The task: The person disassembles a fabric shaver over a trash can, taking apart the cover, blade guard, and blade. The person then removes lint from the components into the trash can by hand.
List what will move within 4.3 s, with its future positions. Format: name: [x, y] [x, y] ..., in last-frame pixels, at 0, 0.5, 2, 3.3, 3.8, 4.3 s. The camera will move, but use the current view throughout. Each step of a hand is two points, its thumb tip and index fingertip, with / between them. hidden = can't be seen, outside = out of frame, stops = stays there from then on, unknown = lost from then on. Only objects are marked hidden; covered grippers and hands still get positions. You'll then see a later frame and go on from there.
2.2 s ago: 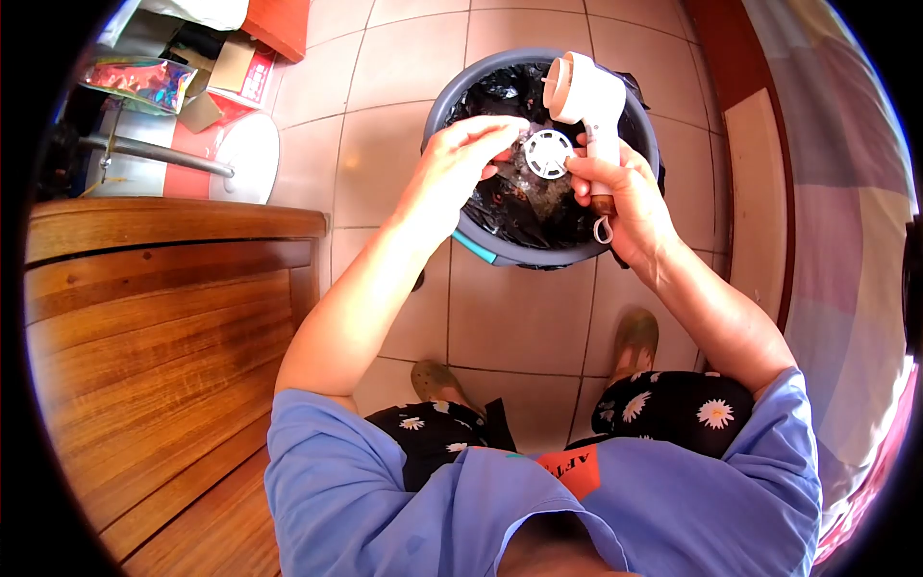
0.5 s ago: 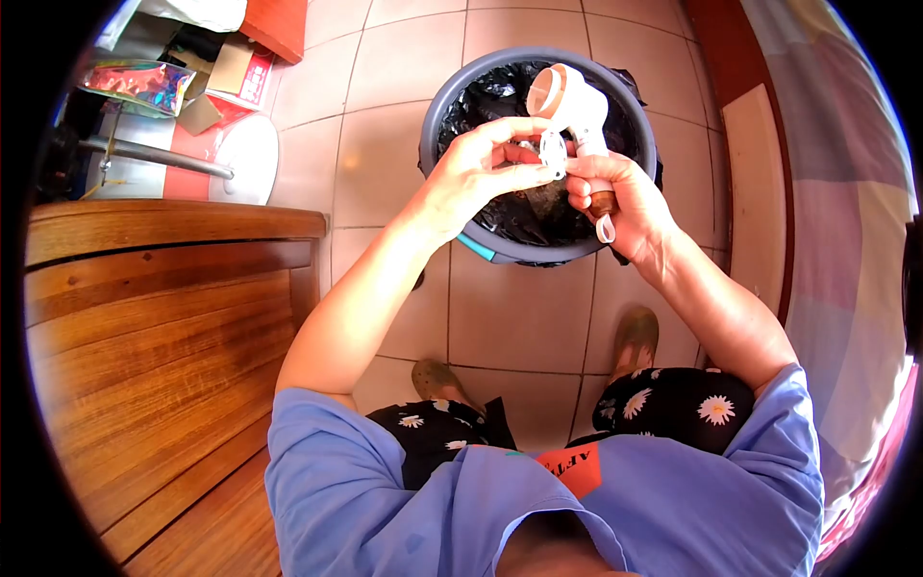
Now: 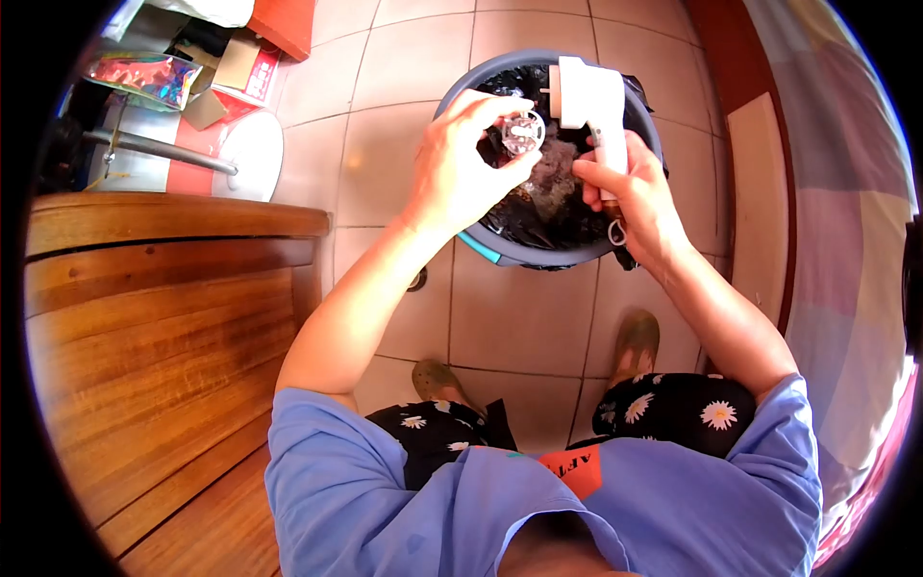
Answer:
round white shaver blade wheel: [522, 133] [491, 120] [505, 127] [560, 150] [562, 157] [556, 160]
left hand: [528, 153]/[523, 103] [499, 137]/[494, 95] [506, 142]/[508, 95] [572, 171]/[555, 132] [561, 148]/[555, 141] [553, 152]/[545, 142]
right hand: [578, 160]/[591, 149] [595, 160]/[618, 126] [608, 158]/[625, 126] [583, 151]/[592, 141] [582, 160]/[601, 140] [577, 165]/[594, 142]

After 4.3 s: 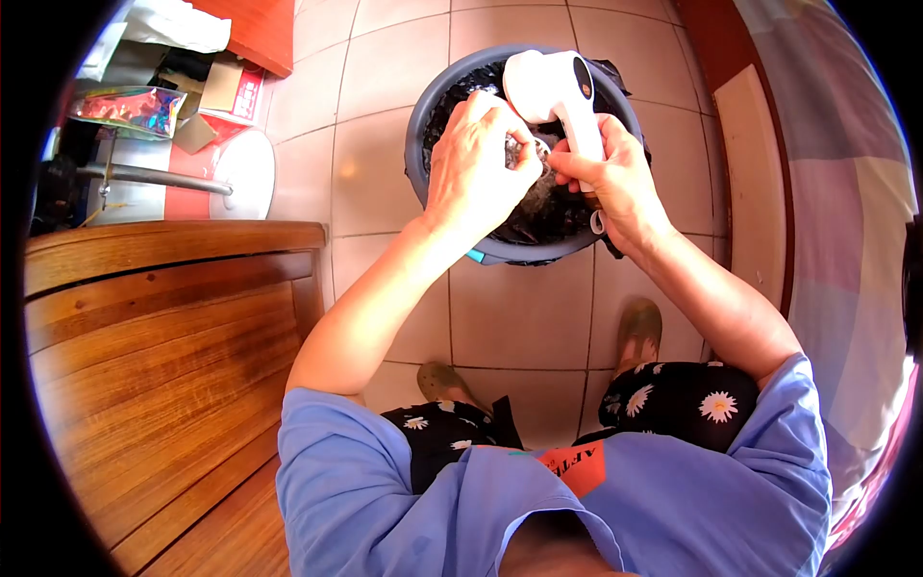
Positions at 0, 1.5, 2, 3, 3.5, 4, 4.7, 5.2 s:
white fabric shaver body: [573, 108] [579, 102] [585, 100] [584, 106] [580, 105] [581, 107] [593, 108] [591, 109]
round white shaver blade wheel: [531, 154] [535, 144] [538, 142] [537, 143] [537, 148] [536, 149] [545, 133] [542, 134]
left hand: [527, 146]/[517, 137] [537, 154]/[529, 147] [530, 149]/[522, 141] [526, 138]/[527, 122] [535, 142]/[535, 131] [535, 147]/[529, 138] [504, 142]/[503, 129] [529, 153]/[521, 145]
right hand: [552, 158]/[569, 132] [552, 154]/[575, 118] [558, 148]/[580, 123] [558, 144]/[573, 132] [554, 151]/[576, 129] [556, 153]/[577, 129] [569, 141]/[580, 131] [565, 143]/[577, 132]

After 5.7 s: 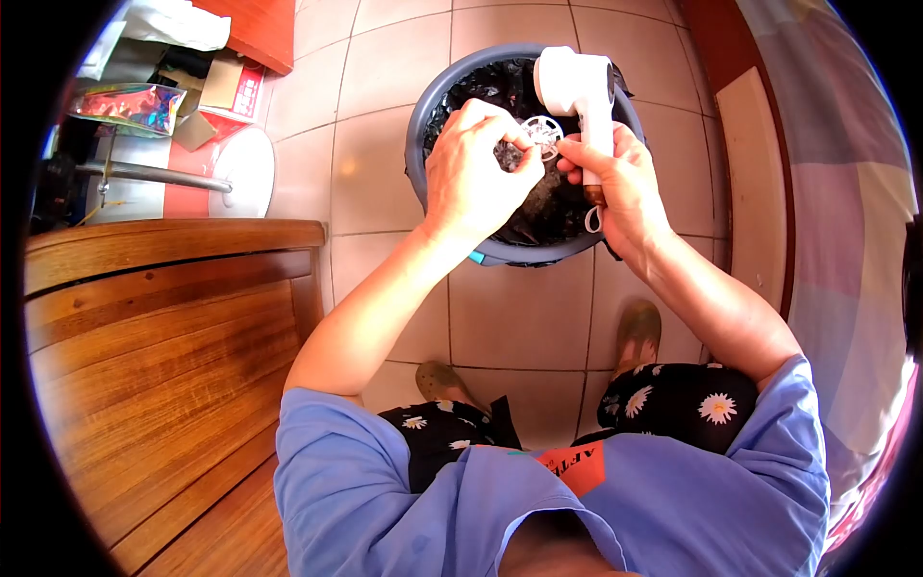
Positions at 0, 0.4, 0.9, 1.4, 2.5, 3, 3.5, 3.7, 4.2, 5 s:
round white shaver blade wheel: [541, 138] [551, 129] [546, 135] [540, 142] [540, 142] [541, 144] [539, 148] [537, 152] [539, 158] [536, 161]
left hand: [532, 153]/[520, 152] [511, 147]/[503, 140] [527, 146]/[518, 142] [525, 147]/[519, 137] [523, 145]/[514, 145] [526, 150]/[520, 138] [525, 140]/[519, 134] [522, 140]/[517, 132] [522, 150]/[519, 145] [522, 157]/[532, 145]

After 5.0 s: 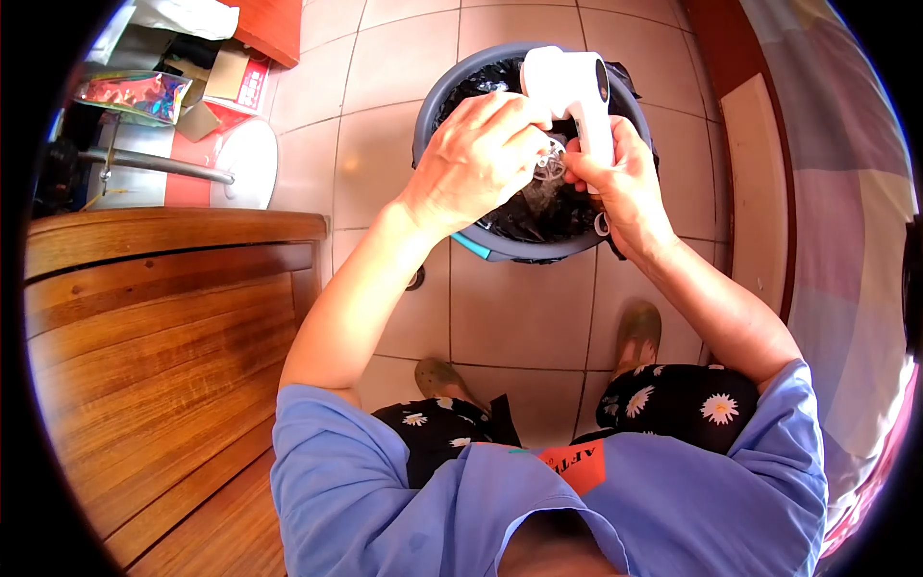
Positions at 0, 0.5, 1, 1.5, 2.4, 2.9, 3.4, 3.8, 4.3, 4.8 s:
white fabric shaver body: [586, 107] [584, 110] [580, 112] [588, 111] [603, 99] [599, 99] stops
round white shaver blade wheel: [545, 159] [543, 160] [543, 166] [546, 155] [556, 138] stops
left hand: [532, 154]/[542, 142] [525, 139]/[523, 127] [538, 159]/[540, 148] [512, 134]/[516, 126] [514, 164]/[501, 140] [530, 173]/[513, 155] [535, 170]/[515, 161] [531, 180]/[515, 146] [529, 179]/[521, 152] [536, 178]/[520, 163]
right hand: [566, 154]/[579, 130] [566, 154]/[577, 131] [563, 161]/[579, 134] [567, 153]/[578, 132] [580, 143]/[595, 121] [579, 144]/[601, 113] [574, 145]/[596, 110] [583, 144]/[598, 113] stops

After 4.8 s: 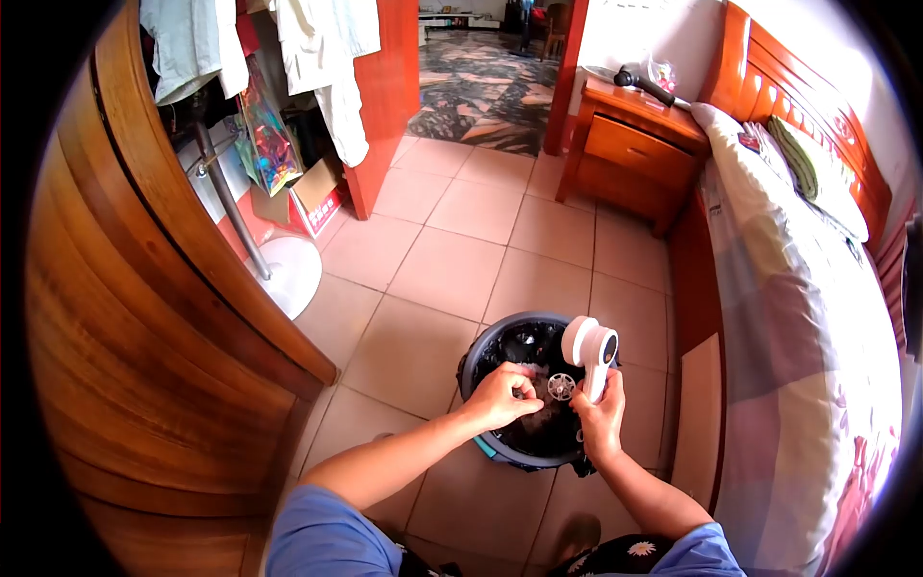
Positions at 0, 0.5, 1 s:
left hand: [541, 407]/[531, 395] [537, 383]/[529, 383] [538, 384]/[536, 382]

